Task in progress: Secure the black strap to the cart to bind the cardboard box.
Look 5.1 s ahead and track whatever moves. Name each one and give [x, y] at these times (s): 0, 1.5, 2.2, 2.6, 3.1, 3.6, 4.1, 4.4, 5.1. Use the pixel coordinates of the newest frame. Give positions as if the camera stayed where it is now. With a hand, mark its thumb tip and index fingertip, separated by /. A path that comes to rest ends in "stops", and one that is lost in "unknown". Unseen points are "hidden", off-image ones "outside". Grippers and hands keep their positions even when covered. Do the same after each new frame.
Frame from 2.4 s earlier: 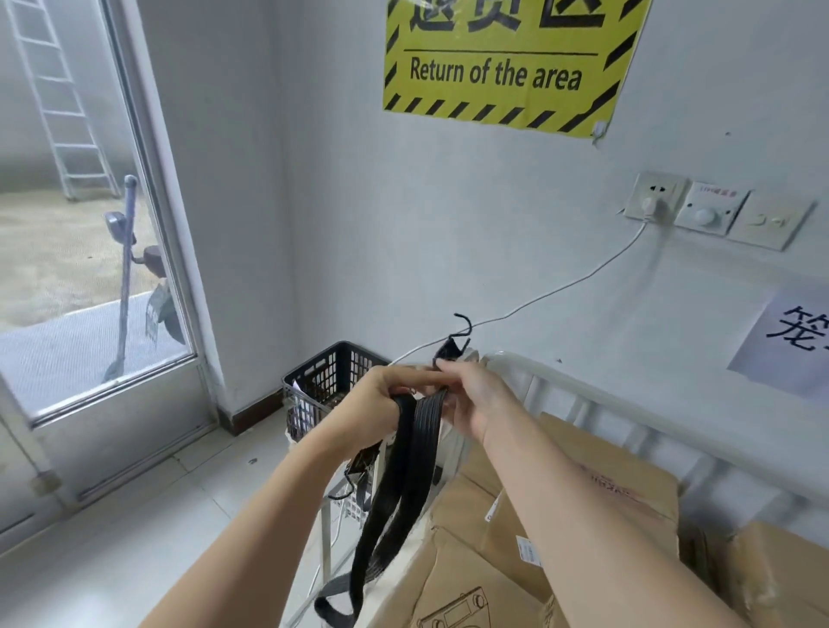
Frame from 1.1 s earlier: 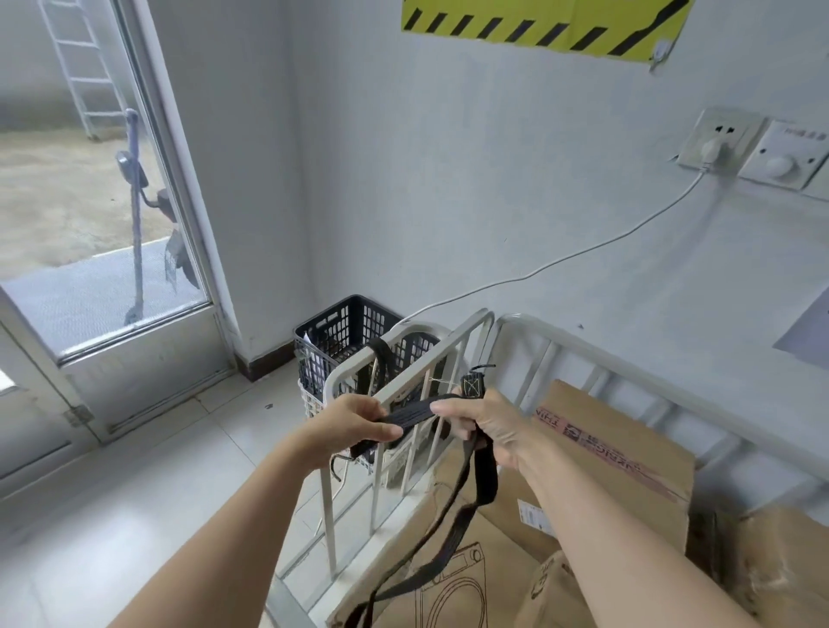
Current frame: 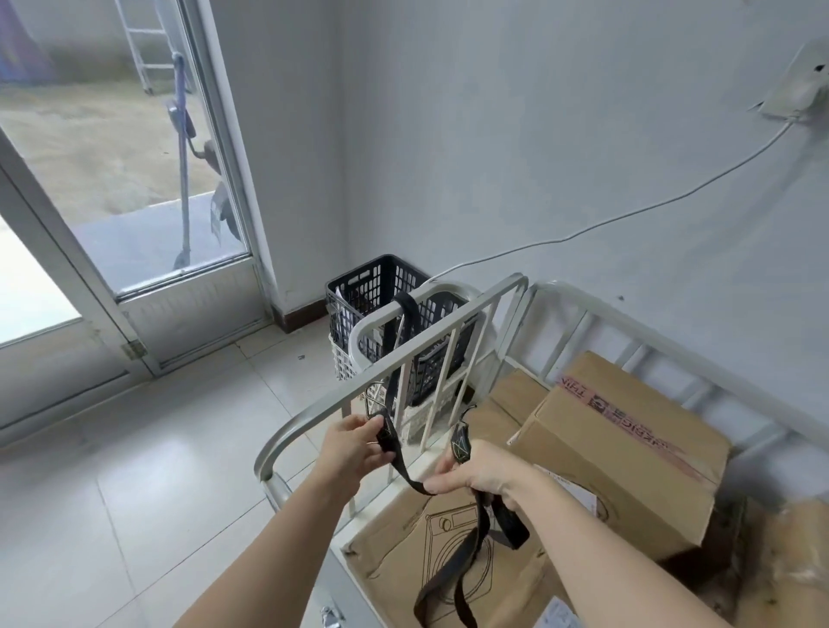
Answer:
black elastic strap with hooks: [464, 557] [404, 545] [421, 546] [464, 532] [658, 619] outside outside hidden hidden
left hand: [380, 420]/[376, 429] [352, 451]/[353, 451] [389, 453]/[386, 458] [470, 474]/[469, 492] [632, 591]/[648, 621] outside outside unknown
right hand: [423, 490]/[442, 479] [354, 454]/[348, 460] [402, 457]/[404, 474] [489, 491]/[498, 515] outside outside unknown

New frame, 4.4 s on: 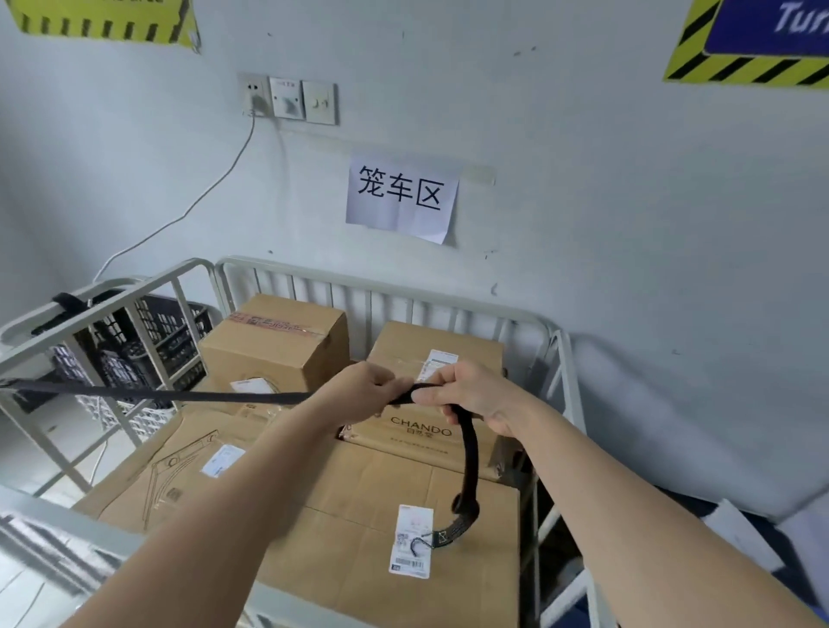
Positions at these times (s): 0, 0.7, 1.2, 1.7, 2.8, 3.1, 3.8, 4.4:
black elastic strap with hooks: [291, 398] [554, 326] [584, 396] [459, 485] [450, 505] [449, 515] [443, 524] [434, 525]
left hand: [411, 377]/[392, 406] [540, 314]/[506, 334] [566, 391]/[540, 411] [567, 495]/[557, 511] [562, 535]/[551, 546] [552, 542]/[542, 552] [540, 554]/[534, 560] [525, 541]/[530, 553]
right hand: [411, 401]/[423, 399] [637, 313]/[643, 345] [716, 360]/[720, 404] [717, 478]/[713, 481] [661, 469]/[669, 483] [682, 478]/[677, 477] [653, 489]/[658, 509] [639, 517]/[621, 518]

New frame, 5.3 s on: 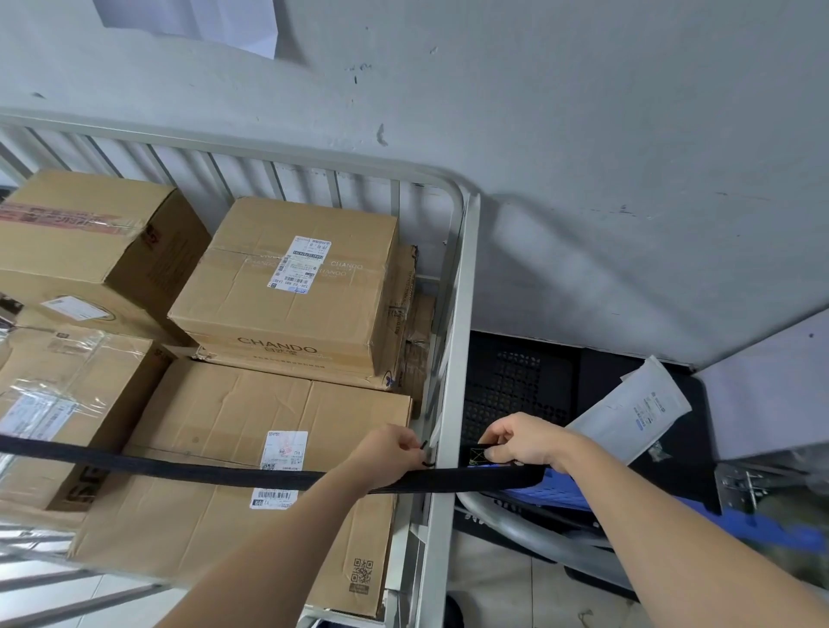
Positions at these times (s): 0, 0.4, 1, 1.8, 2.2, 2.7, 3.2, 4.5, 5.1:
black elastic strap with hooks: [298, 480] [336, 488] [286, 452] [258, 451] [277, 460] [156, 422] [126, 405] [244, 183] [261, 186]
left hand: [422, 452]/[420, 463] [374, 402]/[375, 414] [253, 339]/[257, 350] [227, 445]/[248, 439] [241, 445]/[248, 456] [237, 382]/[251, 387] [194, 236]/[193, 246] [258, 189]/[253, 191] [273, 192]/[263, 189]
right hand: [484, 454]/[477, 451] [488, 436]/[484, 438] [360, 384]/[360, 378] [309, 374]/[295, 379] [313, 364]/[300, 367] [213, 294]/[201, 289] [207, 256]/[199, 265] [260, 194]/[253, 199] [278, 198]/[270, 205]

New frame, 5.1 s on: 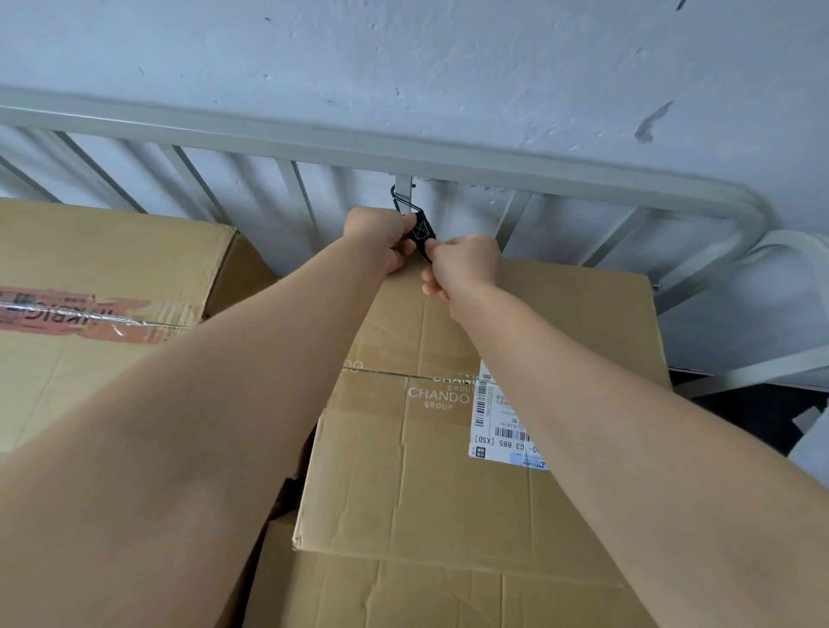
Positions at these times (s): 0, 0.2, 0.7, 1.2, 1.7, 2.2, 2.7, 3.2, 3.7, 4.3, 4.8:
black elastic strap with hooks: [422, 236] [425, 234] [569, 374] outside stops
left hand: [412, 228]/[403, 228] [408, 237]/[405, 241] [419, 299]/[424, 295] [375, 425]/[369, 383] outside unknown
right hand: [431, 245]/[428, 264] [433, 253]/[428, 270] [469, 305]/[490, 285] [494, 423]/[510, 377] outside unknown

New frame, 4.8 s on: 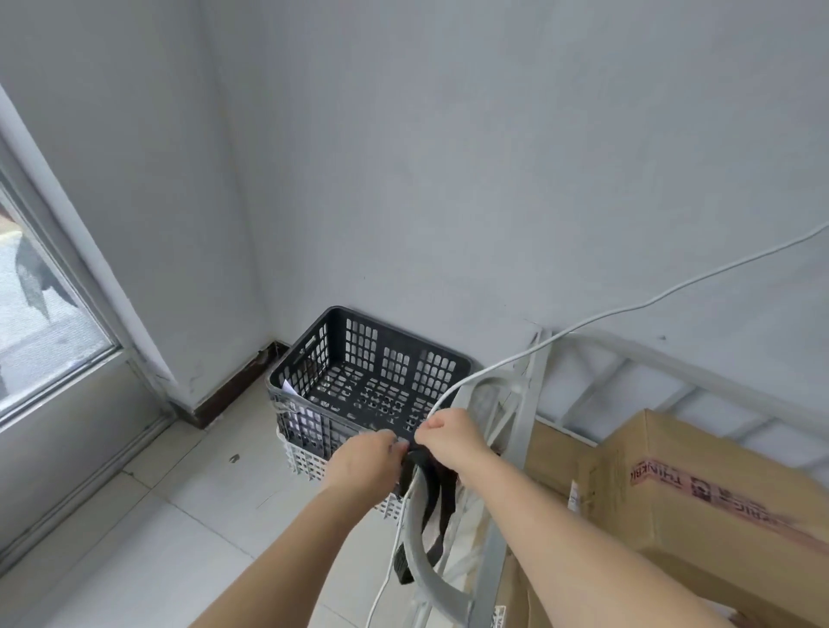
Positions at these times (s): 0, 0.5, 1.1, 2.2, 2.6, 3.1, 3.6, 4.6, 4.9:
black elastic strap with hooks: [425, 469] [499, 410] [608, 519] [422, 414] [632, 447] outside outside outside outside
left hand: [403, 434]/[393, 457] [511, 360]/[513, 374] [627, 547]/[653, 540] [441, 307]/[458, 338] [781, 270]/outside unknown
right hand: [418, 436]/[421, 444] [516, 367]/[516, 371] [702, 544]/[697, 573] [443, 388]/[427, 349] [725, 341]/[646, 378] unknown

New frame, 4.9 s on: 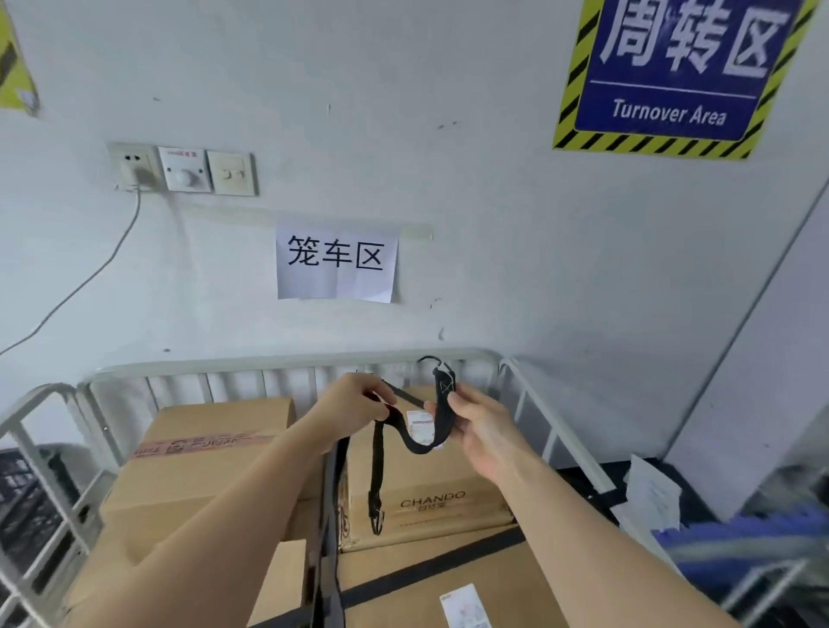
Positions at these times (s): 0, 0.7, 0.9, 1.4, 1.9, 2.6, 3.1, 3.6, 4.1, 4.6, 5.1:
black elastic strap with hooks: [392, 421] [431, 408] [442, 409] [463, 423] [466, 432] [471, 416] [450, 410] [394, 426] [263, 401] [187, 406] outside
left hand: [382, 412]/[392, 407] [427, 411]/[432, 402] [439, 406]/[443, 404] [475, 399]/[472, 401] [477, 408]/[478, 408] [471, 411]/[477, 408] [457, 408]/[454, 413] [404, 423]/[391, 431] [258, 399]/[232, 415] [183, 393]/[128, 405] outside
right hand: [446, 401]/[436, 391] [506, 405]/[502, 401] [512, 407]/[508, 406] [516, 415]/[513, 419] [511, 410]/[511, 411] [498, 403]/[497, 407] [469, 397]/[463, 400] [423, 408]/[421, 411] [339, 410]/[335, 417] [198, 403]/[208, 410] [42, 384]/[101, 410]

